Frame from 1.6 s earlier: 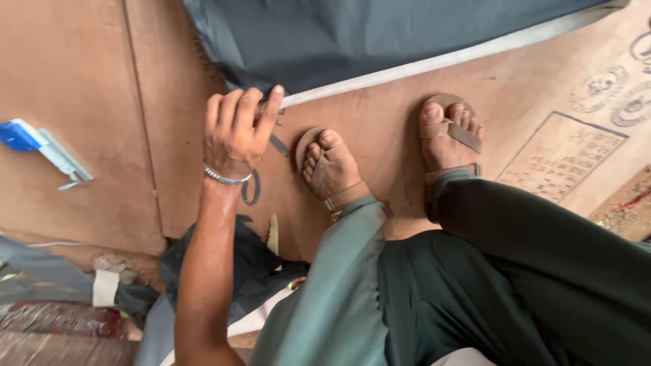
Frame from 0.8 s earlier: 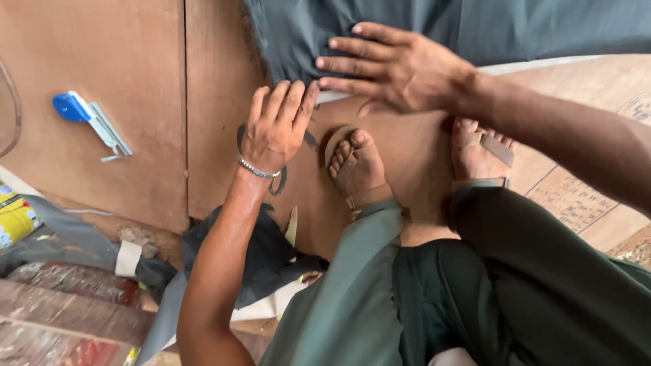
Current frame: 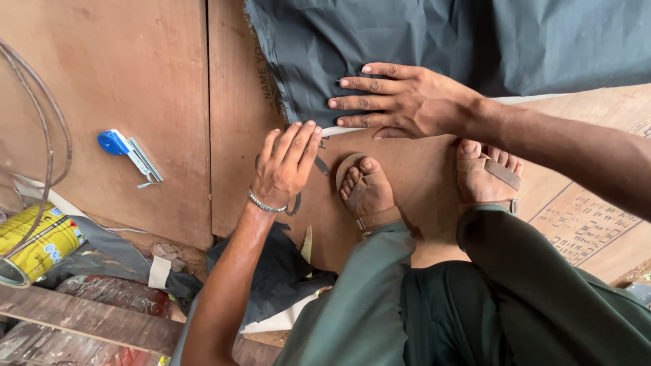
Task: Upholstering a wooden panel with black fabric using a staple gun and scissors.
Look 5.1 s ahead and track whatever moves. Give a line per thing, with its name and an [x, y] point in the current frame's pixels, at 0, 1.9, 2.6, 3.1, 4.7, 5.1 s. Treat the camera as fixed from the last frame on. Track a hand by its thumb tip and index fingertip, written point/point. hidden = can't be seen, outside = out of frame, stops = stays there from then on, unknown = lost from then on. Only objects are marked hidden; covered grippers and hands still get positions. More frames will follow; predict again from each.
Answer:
large black fabric sheet: [437, 41] [437, 41] [437, 41] [437, 41] [382, 8] outside
staple gun with red handle: hidden outside [310, 157] [303, 163] [395, 159] [467, 130]
left hand: [308, 150]/[316, 128] outside [306, 182]/[293, 153] [305, 180]/[294, 166] [388, 186]/[382, 155] [450, 161]/[443, 128]
right hand: [376, 142]/[334, 125] [377, 137]/[345, 129] [376, 137]/[338, 128] [387, 139]/[349, 125] outside [637, 92]/[629, 96]

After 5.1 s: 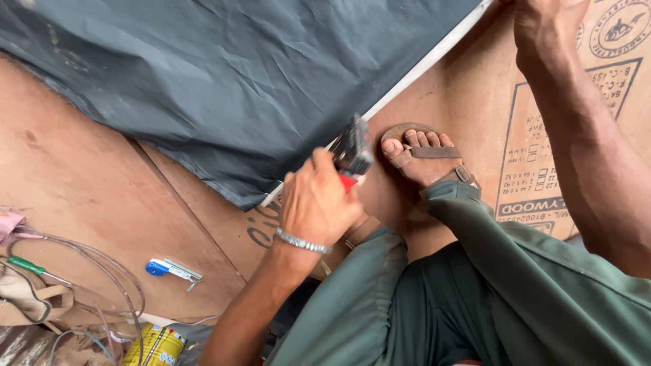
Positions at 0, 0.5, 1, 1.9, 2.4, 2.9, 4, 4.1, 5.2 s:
large black fabric sheet: [244, 71] [233, 60] [228, 53] [253, 73] [283, 70] [311, 68] outside stops
staple gun with red handle: [351, 150] [371, 114] [439, 70] [327, 177] [298, 179] [289, 205] [284, 235] [274, 233] outside
left hand: [352, 183]/[329, 161] [367, 146]/[345, 131] [410, 100]/[390, 87] [340, 190]/[312, 182] [308, 201]/[286, 196] [296, 217]/[279, 210] [300, 255]/[290, 247] [291, 245]/[277, 242] outside
right hand: outside/[524, 4] outside outside outside unknown

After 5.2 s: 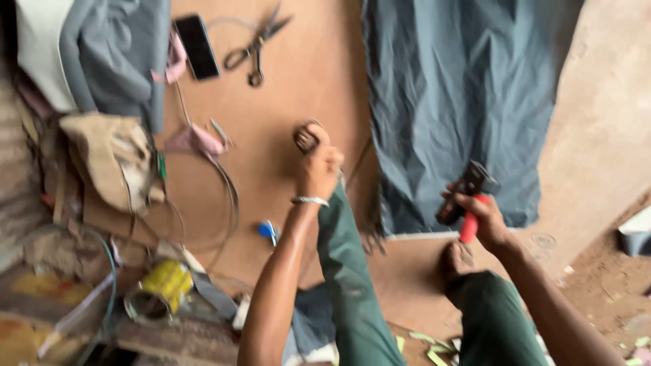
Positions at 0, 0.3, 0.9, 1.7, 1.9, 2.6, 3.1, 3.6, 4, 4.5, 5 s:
large black fabric sheet: [463, 112] [463, 112] [463, 112] [463, 112] [463, 112] outside outside outside outside outside outside
staple gun with red handle: [469, 196] [438, 151] [414, 16] outside outside outside outside stops
black tailor's scissors: [257, 46] [257, 46] [273, 30] outside outside outside outside stops
left hand: [347, 155]/[345, 153] [266, 67]/[255, 54] [275, 35]/[267, 51] unknown
right hand: [463, 199]/[453, 187] [429, 152]/[426, 147] [405, 5]/[407, 10] outside outside outside outside outside outside outside outside

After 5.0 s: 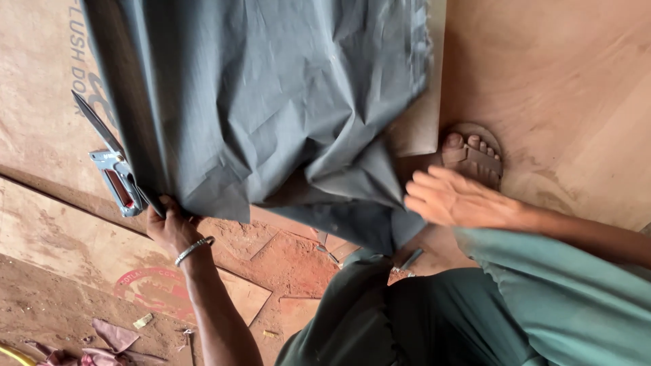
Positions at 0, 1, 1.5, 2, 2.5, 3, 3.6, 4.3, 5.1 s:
large black fabric sheet: [264, 112] [272, 86] [288, 100] [340, 66] [340, 66] [340, 66] [365, 50] [361, 70] [362, 65]
black tailor's scissors: [114, 150] [114, 150] [114, 150] [114, 150] [125, 162] [157, 234] [415, 237] [505, 176] [425, 168]
left hand: [167, 201]/[172, 200] [162, 198]/[166, 192] [171, 191]/[184, 200] [151, 208]/[149, 210] [163, 184]/[135, 188] [186, 239]/[180, 223] [474, 256]/[467, 266] [562, 180]/[547, 171] [486, 161]/[491, 154]
right hand: [426, 194]/[423, 188] [391, 208]/[357, 166] [415, 177]/[376, 167] [393, 201]/[360, 178] [374, 196]/[341, 177] [383, 160]/[355, 165] [398, 170]/[378, 178] [403, 181]/[393, 185] [406, 208]/[400, 208]

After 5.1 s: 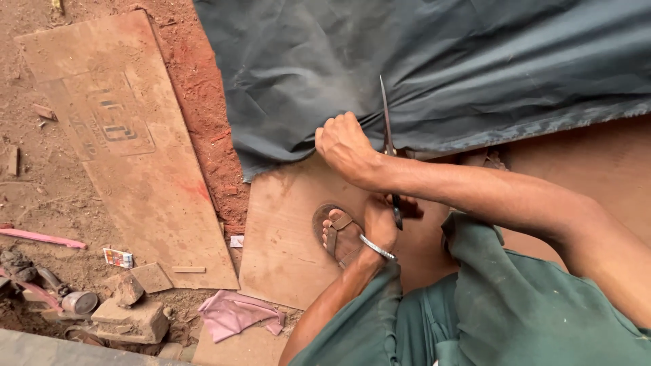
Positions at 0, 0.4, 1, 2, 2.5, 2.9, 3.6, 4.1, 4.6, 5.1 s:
large black fabric sheet: [448, 71] [480, 66] [525, 33] [525, 33] [525, 33] [525, 33] outside outside outside outside
black tailor's scissors: [390, 150] [382, 102] outside [274, 63] outside outside outside stops
black fabric offcut strip: [290, 91] [289, 80] [257, 127] hidden hidden hidden hidden hidden hidden hidden
left hand: [405, 200]/[411, 202] [383, 138]/[395, 135] [382, 17]/outside [286, 114]/[271, 111] outside outside outside outside outside outside
right hand: [336, 145]/[336, 138] [314, 147]/[313, 143] [247, 220]/[248, 214] unknown

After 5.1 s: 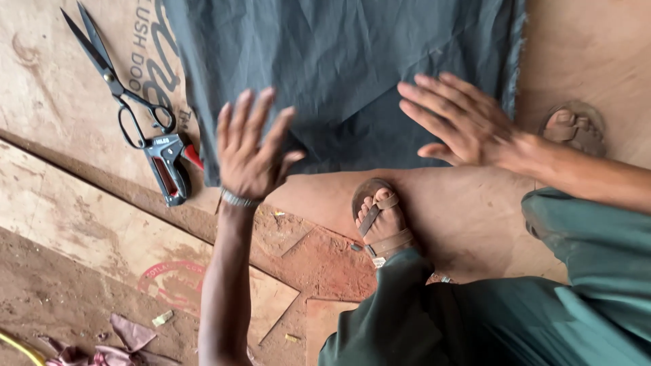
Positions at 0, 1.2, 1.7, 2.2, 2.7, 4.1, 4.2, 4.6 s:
large black fabric sheet: [351, 81] [360, 103] [353, 84] [271, 73] [357, 100] stops
staple gun with red handle: [170, 167] [170, 167] [170, 167] [170, 167] [175, 164] [239, 182] [271, 178] [291, 186]
left hand: [289, 145]/[266, 106] [250, 150]/[252, 151] [224, 169]/[221, 148] [234, 161]/[231, 154] [224, 169]/[199, 157] [249, 206]/[238, 204] [263, 205]/[249, 199] [298, 210]/[279, 203]
right hand: [424, 155]/[414, 112] [460, 132]/[438, 127] [412, 169]/[416, 139] [355, 161]/[302, 160] [332, 145]/[287, 156] [352, 139]/[315, 143] [371, 145]/[335, 147] [423, 156]/[384, 150]

